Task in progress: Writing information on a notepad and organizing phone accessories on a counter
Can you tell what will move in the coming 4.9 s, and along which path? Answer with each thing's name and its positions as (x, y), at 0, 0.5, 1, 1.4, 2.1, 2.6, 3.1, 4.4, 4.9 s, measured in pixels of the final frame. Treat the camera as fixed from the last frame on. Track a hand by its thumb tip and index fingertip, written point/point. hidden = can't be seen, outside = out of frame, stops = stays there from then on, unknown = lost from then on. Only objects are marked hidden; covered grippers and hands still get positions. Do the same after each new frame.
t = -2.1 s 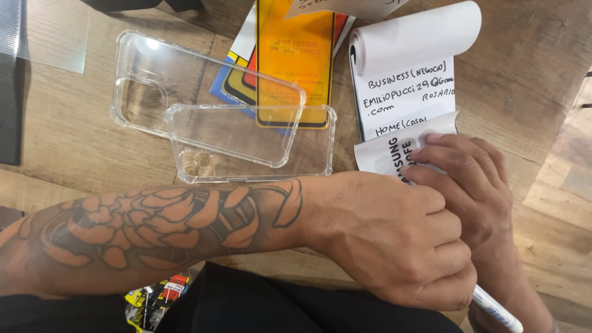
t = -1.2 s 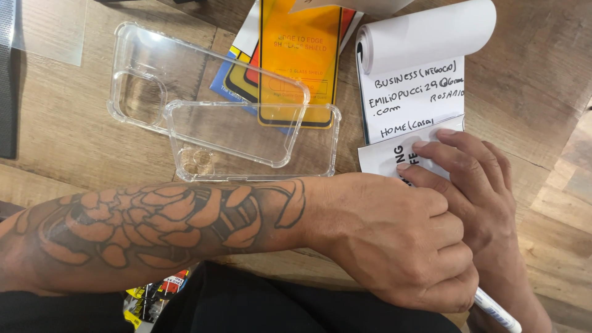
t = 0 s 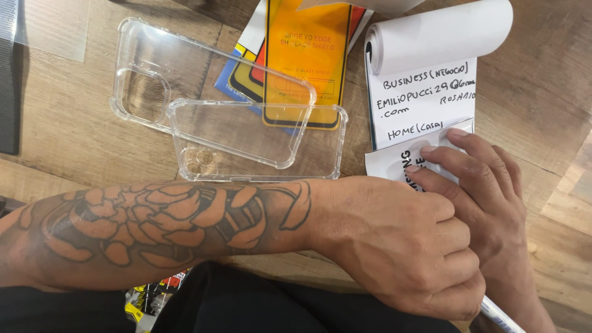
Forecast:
white Samsung S20FE label card: (422, 165) (438, 162) (444, 127) (423, 163) (431, 174) (442, 171) (464, 118) (432, 157) (429, 162)
white marker with black tip: (495, 314) hidden hidden hidden hidden hidden hidden outside outside
left hand: (470, 282)/(452, 272) (445, 314)/(442, 303) (434, 322)/(430, 310) (433, 307)/(431, 298) (438, 305)/(435, 295) (437, 314)/(433, 304) outside/(431, 318) (447, 319)/(437, 302) (450, 318)/(434, 298)
right hand: (432, 189)/(411, 169) (428, 194)/(427, 158) (420, 199)/(429, 128) (415, 215)/(416, 163) (428, 221)/(427, 174) (434, 214)/(434, 167) (470, 167)/(458, 122) (416, 208)/(429, 173) (415, 215)/(426, 177)

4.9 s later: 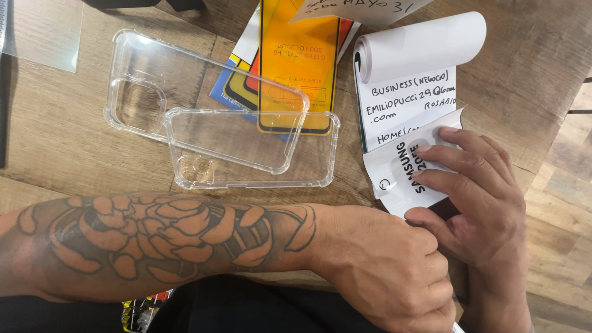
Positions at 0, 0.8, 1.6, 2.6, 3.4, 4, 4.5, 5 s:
white Samsung S20FE label card: (419, 165) (416, 172) (439, 122) (442, 124) (417, 128) (409, 130) stops
white marker with black tip: (457, 328) (460, 328) outside (467, 330) outside (524, 298) outside (581, 260)
left hand: (445, 312)/(429, 294) (446, 309)/(438, 295) (441, 323)/(433, 301) (447, 308)/(443, 298) (462, 309)/(464, 295) (454, 257)/(498, 264) outside (470, 272)/(491, 254)
right hand: (408, 215)/(416, 179) (411, 220)/(414, 185) (434, 178)/(429, 134) (461, 150)/(440, 137) (471, 151)/(450, 131) (497, 274)/(531, 229) (517, 312)/outside outside/(591, 246)

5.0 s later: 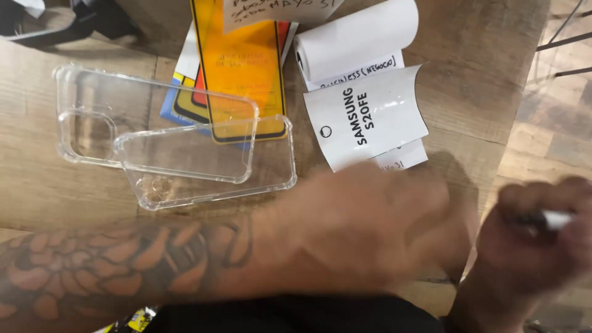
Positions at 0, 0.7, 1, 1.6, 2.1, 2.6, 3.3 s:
white Samsung S20FE label card: (365, 117) (369, 102) (366, 98) (363, 99) (364, 98) stops
white marker with black tip: (553, 220) (495, 192) (491, 189) (486, 196) (482, 196) (481, 190) (483, 190)
left hand: (434, 248)/(453, 228) (370, 120)/(372, 113) (370, 122)/(373, 108) (364, 119)/(370, 104) (366, 117)/(370, 103) (368, 118)/(372, 103) (367, 117)/(375, 100)
right hand: (579, 216)/(563, 205) (455, 178)/(462, 169) (452, 174)/(461, 166) (436, 177)/(449, 168) (431, 173)/(444, 163) (433, 168)/(446, 163) (435, 168)/(448, 163)

